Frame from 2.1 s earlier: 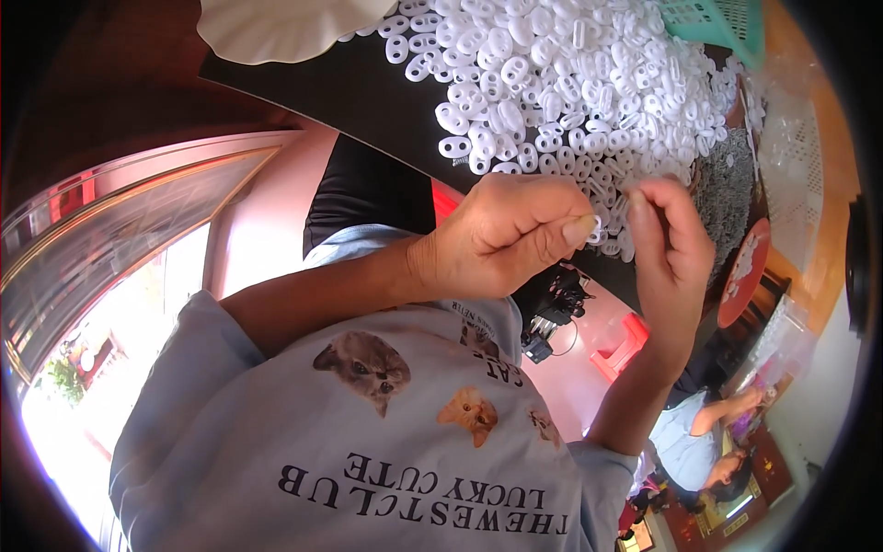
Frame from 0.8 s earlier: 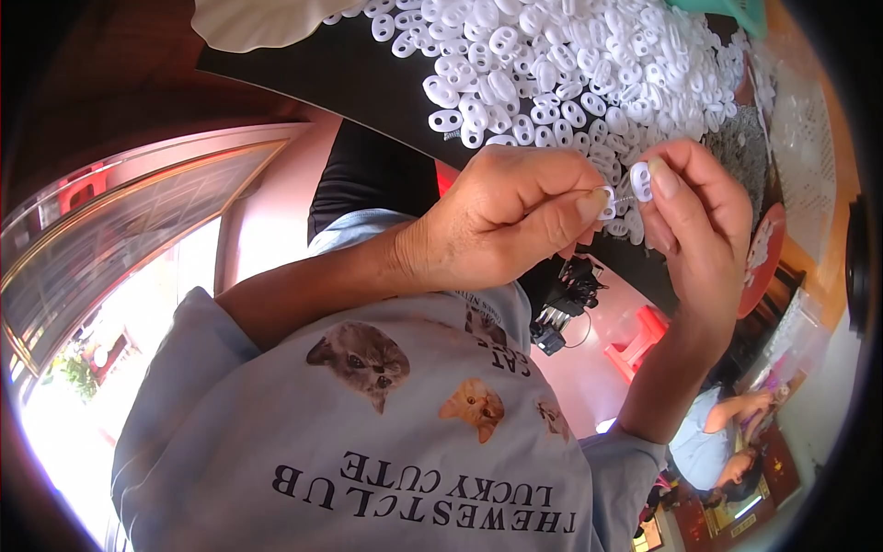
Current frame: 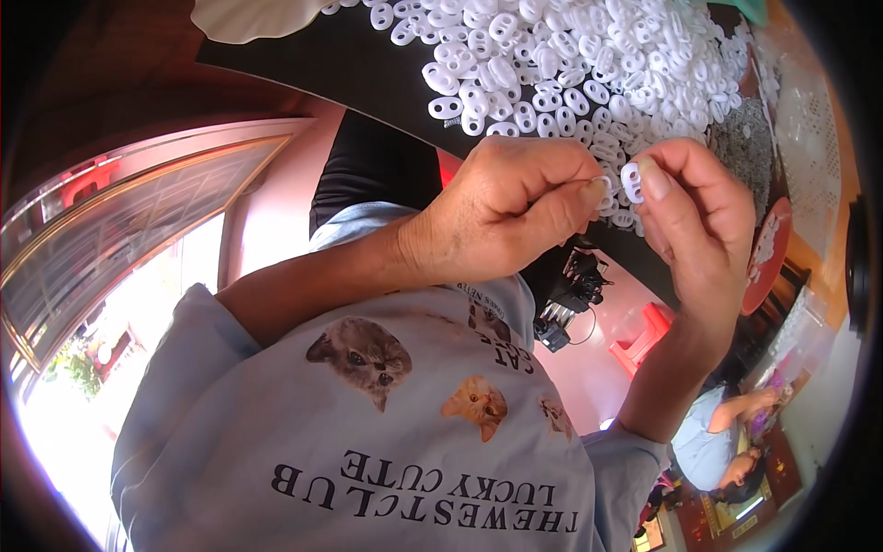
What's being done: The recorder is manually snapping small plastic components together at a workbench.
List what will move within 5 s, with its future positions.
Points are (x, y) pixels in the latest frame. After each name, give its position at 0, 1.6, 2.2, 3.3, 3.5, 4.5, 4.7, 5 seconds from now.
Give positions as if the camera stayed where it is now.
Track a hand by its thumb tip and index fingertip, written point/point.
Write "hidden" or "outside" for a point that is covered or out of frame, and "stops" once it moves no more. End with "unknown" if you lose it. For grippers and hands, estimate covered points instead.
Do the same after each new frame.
white oval two-hole cord-lock shell: (633, 182) (624, 198) (613, 206) (602, 226) (595, 242) (627, 255) (631, 242) (646, 238)
left hand: (589, 192)/(587, 209) (590, 170)/(609, 200) (602, 186)/(605, 204) (592, 214)/(586, 233) (582, 230)/(580, 242) (614, 235)/(589, 256) (630, 219)/(604, 245) (645, 218)/(622, 245)
right hand: (645, 166)/(638, 181) (601, 215)/(625, 173) (574, 210)/(614, 176) (547, 238)/(608, 223) (545, 249)/(598, 236) (565, 263)/(625, 248) (586, 263)/(630, 231) (623, 251)/(647, 234)

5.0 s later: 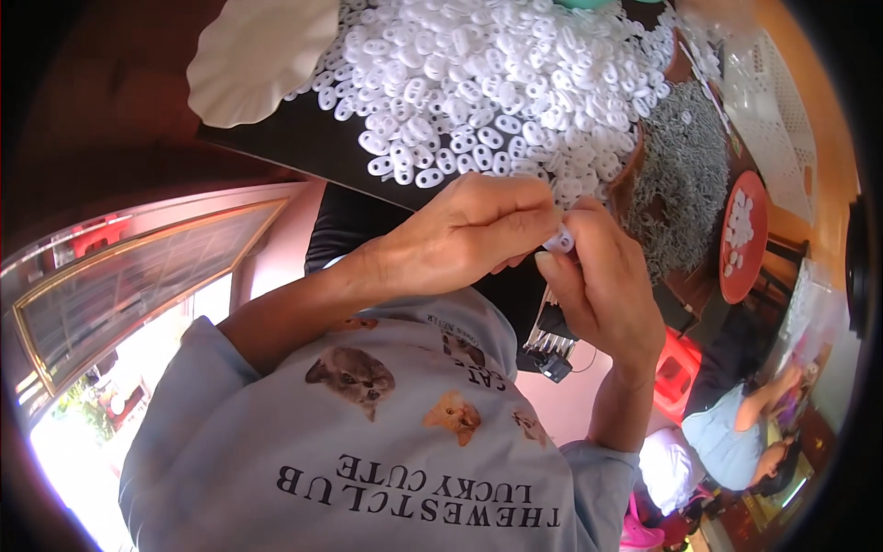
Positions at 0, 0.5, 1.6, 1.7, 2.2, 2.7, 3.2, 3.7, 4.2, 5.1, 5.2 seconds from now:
white oval two-hole cord-lock shell: (559, 239) (739, 226) hidden hidden hidden hidden hidden hidden hidden hidden hidden
white plastic cord-lock insert: hidden hidden hidden hidden (488, 114) (515, 205) (543, 255) (552, 266) (552, 264) (577, 232) (584, 224)
left hand: (550, 221)/(536, 250) (544, 243)/(514, 250) (524, 272)/(479, 264) (523, 274)/(477, 264) (499, 267)/(455, 263) (500, 227)/(497, 226) (528, 256)/(519, 268) (537, 265)/(528, 278) (542, 262)/(534, 277) (564, 231)/(562, 254) (571, 225)/(571, 249)
right hand: (541, 255)/(563, 236) (746, 235)/(741, 245) (525, 129)/(505, 112) (519, 133)/(500, 116) (504, 121)/(503, 115) (523, 207)/(537, 198) (646, 224)/(644, 208) (677, 225)/(674, 209) (686, 208)/(684, 196) (675, 210)/(677, 205) (679, 194)/(681, 190)

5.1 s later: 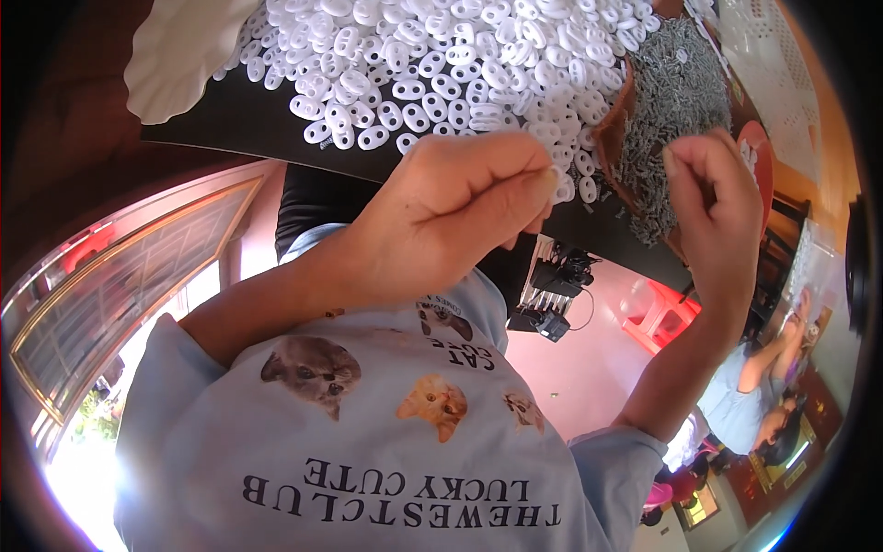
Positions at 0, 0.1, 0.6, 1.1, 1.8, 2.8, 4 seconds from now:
white plastic cord-lock insert: (557, 186) (566, 177) (551, 206) (547, 196) (542, 183) (517, 141) (500, 179)
small metal coil spring: hidden hidden hidden hidden hidden (558, 150) (508, 159)
right hand: (679, 159)/(681, 153) (682, 141)/(684, 136) (679, 157)/(677, 144) (679, 142)/(677, 132) (654, 179)/(663, 172) (564, 155)/(573, 145) (509, 157)/(530, 171)

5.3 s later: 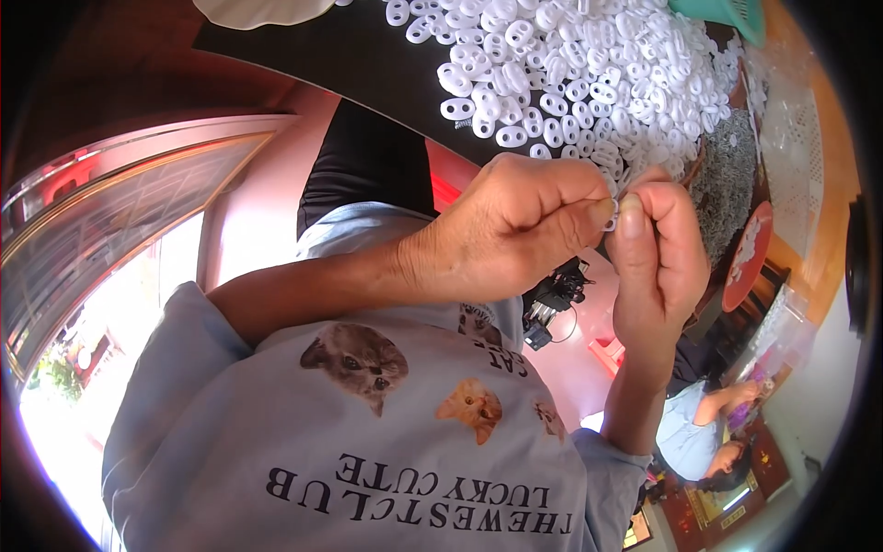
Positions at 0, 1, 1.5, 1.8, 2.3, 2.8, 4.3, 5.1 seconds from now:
white plastic cord-lock insert: (610, 215) (606, 180) (596, 163) (603, 138) (619, 170) (629, 188) hidden hidden
small metal coil spring: (620, 206) (620, 178) (612, 158) (619, 129) (635, 164) (646, 184) hidden hidden
white oval two-hole cord-lock shell: hidden (598, 93) (605, 140) (608, 179) hidden hidden (649, 207) (638, 197)
left hand: (602, 218)/(591, 238) (602, 184)/(589, 202) (587, 164)/(585, 194) (580, 119)/(591, 169) (595, 153)/(601, 198) (606, 167)/(612, 206) (603, 199)/(596, 220) (593, 193)/(580, 215)
right hand: (620, 204)/(620, 216) (614, 114)/(620, 98) (625, 157)/(635, 152) (610, 187)/(617, 193) (628, 174)/(619, 168) (642, 175)/(627, 152) (661, 190)/(651, 199) (647, 180)/(643, 194)

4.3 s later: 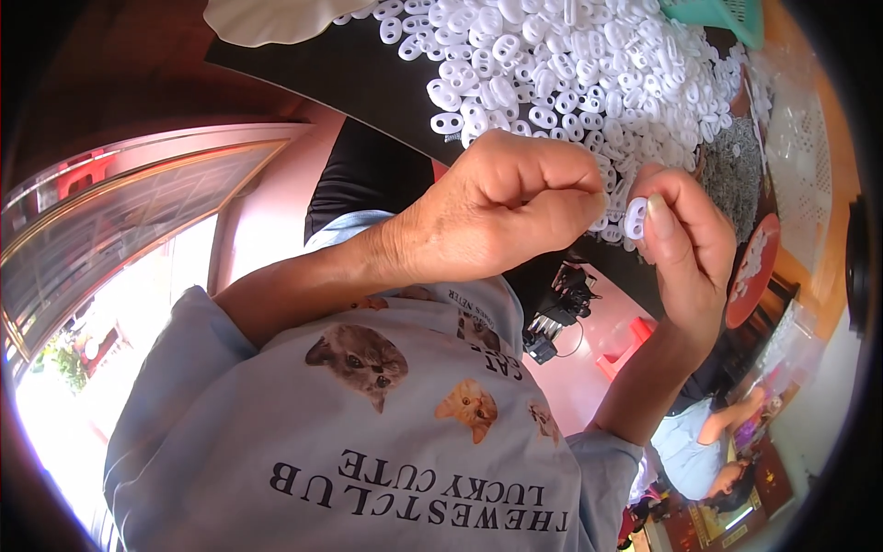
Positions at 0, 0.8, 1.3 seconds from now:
white oval two-hole cord-lock shell: (636, 218) (625, 207) (622, 204)
right hand: (648, 200)/(640, 210) (632, 190)/(631, 204) (629, 185)/(627, 200)

